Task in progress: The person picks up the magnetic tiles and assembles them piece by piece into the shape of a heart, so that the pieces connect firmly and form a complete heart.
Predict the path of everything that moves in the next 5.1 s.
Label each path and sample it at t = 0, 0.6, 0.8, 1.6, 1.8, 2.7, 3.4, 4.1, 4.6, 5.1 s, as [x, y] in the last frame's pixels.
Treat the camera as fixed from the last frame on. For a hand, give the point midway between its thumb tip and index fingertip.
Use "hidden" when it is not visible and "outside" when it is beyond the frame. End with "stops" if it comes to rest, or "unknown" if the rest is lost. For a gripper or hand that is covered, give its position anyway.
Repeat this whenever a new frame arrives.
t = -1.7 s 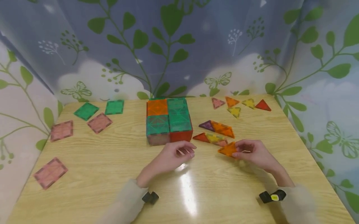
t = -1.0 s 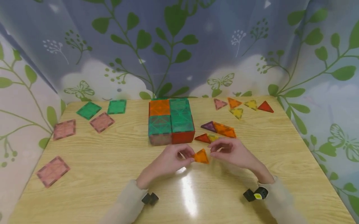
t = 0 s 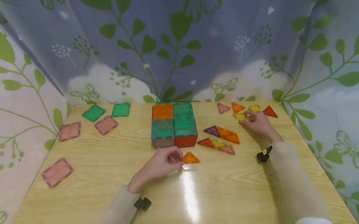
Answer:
orange triangle tile: [190, 159] [189, 159] [189, 158] [189, 158] [190, 159] [191, 163] [183, 166] stops
yellow triangle tile: [240, 116] [248, 124] [247, 124] [248, 136] [236, 145] [201, 159] [193, 162] stops
red triangle tile: [270, 112] [270, 112] [270, 112] [270, 112] [270, 112] [270, 112] [270, 112] [269, 112] [269, 121] [278, 137]
right hand: [239, 117] [246, 123] [244, 123] [250, 135] [239, 142] [206, 156] [242, 118] [264, 113] [265, 123] [273, 133]

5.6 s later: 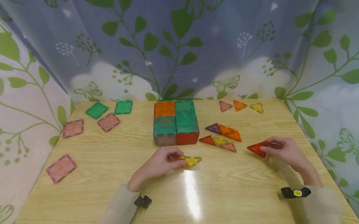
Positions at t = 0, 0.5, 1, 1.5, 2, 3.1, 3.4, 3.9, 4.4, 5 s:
orange triangle tile: [183, 163] [183, 163] [183, 164] [180, 162] [166, 157] stops
yellow triangle tile: [192, 161] [192, 161] [192, 161] [189, 160] [177, 156] stops
red triangle tile: [259, 149] [222, 165] [202, 166] [197, 163] [188, 157] stops
yellow triangle tile: [257, 108] [257, 108] [257, 108] [257, 108] [257, 108] [256, 108] [264, 114] [267, 119] [264, 126] [242, 128]
left hand: [184, 159] [184, 159] [185, 159] [182, 158] [170, 155] [173, 137] [166, 129] [161, 128] stops
right hand: [258, 146] [222, 161] [202, 163] [197, 158] [203, 147] [250, 109] [256, 116] [262, 119] [264, 121] [244, 125]

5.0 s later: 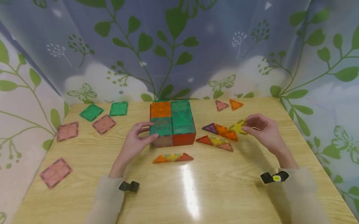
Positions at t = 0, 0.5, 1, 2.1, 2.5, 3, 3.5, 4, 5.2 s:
yellow triangle tile: [238, 128] [206, 143] [186, 143] [179, 137] [181, 139] [178, 141] [175, 141] [173, 139] [173, 144]
orange triangle tile: [236, 105] [236, 105] [236, 105] [227, 109] [197, 137] [190, 140] [187, 141] stops
pink triangle tile: [221, 106] [221, 106] [221, 106] [221, 106] [221, 106] [221, 106] [220, 106] [229, 102] [197, 146]
left hand: [157, 129] [174, 139] [180, 145] [173, 139] [175, 140] [172, 140] [168, 139] [166, 136] [167, 145]
right hand: [241, 125] [211, 139] [213, 118] [230, 110] [204, 133] [211, 117] [220, 106] [230, 104] [198, 143]

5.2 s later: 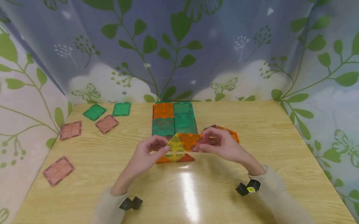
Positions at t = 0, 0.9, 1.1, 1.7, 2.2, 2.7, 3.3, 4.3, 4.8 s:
yellow triangle tile: [176, 144] [165, 176] stops
orange triangle tile: [189, 141] [177, 174] stops
pink triangle tile: [199, 146] [188, 174] stops
pink square tile: [58, 171] [58, 171] [58, 171] [58, 171] [58, 171] [59, 170] [72, 168] [144, 160] [151, 162]
left hand: [169, 145] [160, 177] [160, 177] [160, 177] [121, 155] [71, 165] [81, 164] [148, 157] [155, 159]
right hand: [200, 143] [190, 173] [192, 172] [195, 173] [196, 172] [193, 165] [192, 168] [187, 155] [180, 154]

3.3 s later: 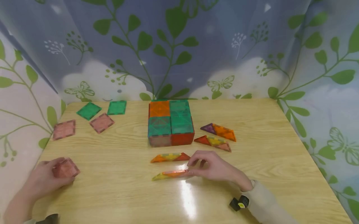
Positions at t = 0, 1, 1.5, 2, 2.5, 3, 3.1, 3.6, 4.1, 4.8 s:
orange triangle tile: [159, 159] [159, 159] [158, 159] [156, 150] [158, 153] [158, 154] [157, 154] [157, 154] [161, 156] [164, 157]
yellow triangle tile: [171, 157] [171, 157] [170, 156] [167, 149] [167, 151] [167, 152] [167, 152] [168, 153] [170, 154] [173, 153]
red triangle tile: [183, 157] [182, 156] [180, 156] [179, 151] [178, 152] [177, 154] [177, 155] [178, 154] [181, 153] [184, 151]
pink square tile: [66, 169] [139, 161] [146, 162] [146, 159] [148, 162] [148, 163] [147, 163] [148, 163] [153, 165] [157, 167]
left hand: [75, 164] [144, 157] [151, 158] [150, 156] [152, 160] [151, 160] [152, 160] [152, 161] [156, 163] [162, 163]
right hand: [189, 167] [184, 154] [177, 153] [175, 148] [175, 149] [175, 150] [175, 150] [178, 165] [173, 171] [181, 170]

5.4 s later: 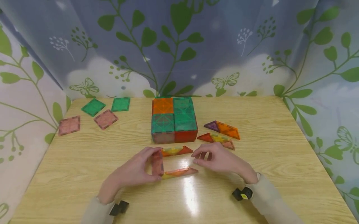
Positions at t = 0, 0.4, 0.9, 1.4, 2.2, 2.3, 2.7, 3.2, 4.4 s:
orange triangle tile: [165, 153] [162, 152] [151, 154] [134, 154] [119, 156] [119, 156] [119, 156] [119, 156] hidden
yellow triangle tile: [174, 151] [170, 150] [160, 152] [144, 152] [130, 155] [130, 155] [130, 155] [131, 155] hidden
red triangle tile: [186, 151] [182, 152] [173, 153] [156, 154] [144, 157] [143, 157] [143, 157] [143, 157] [153, 155]
yellow triangle tile: [166, 176] [160, 175] [149, 177] [131, 177] [116, 178] [116, 178] [116, 178] [116, 178] [127, 176]
orange triangle tile: [177, 172] [172, 173] [161, 175] [142, 175] [128, 177] [127, 177] [127, 177] [127, 176] [138, 175]
pink triangle tile: [190, 171] [186, 173] [175, 175] [157, 177] [144, 178] [143, 178] [143, 177] [143, 177] [153, 177]
pink square tile: [158, 164] [153, 163] [143, 164] [126, 164] [111, 165] [110, 165] [110, 166] [110, 166] [120, 165]
pink square tile: [106, 119] [106, 119] [106, 119] [106, 119] [105, 120] [105, 120] [116, 126] [118, 127] [135, 142]
left hand: [163, 160] [158, 159] [147, 161] [130, 160] [115, 163] [115, 163] [115, 163] [115, 163] [125, 161]
right hand: [193, 158] [189, 154] [171, 141] [126, 112] [116, 122] [118, 124] [121, 123] [124, 125] [142, 133]

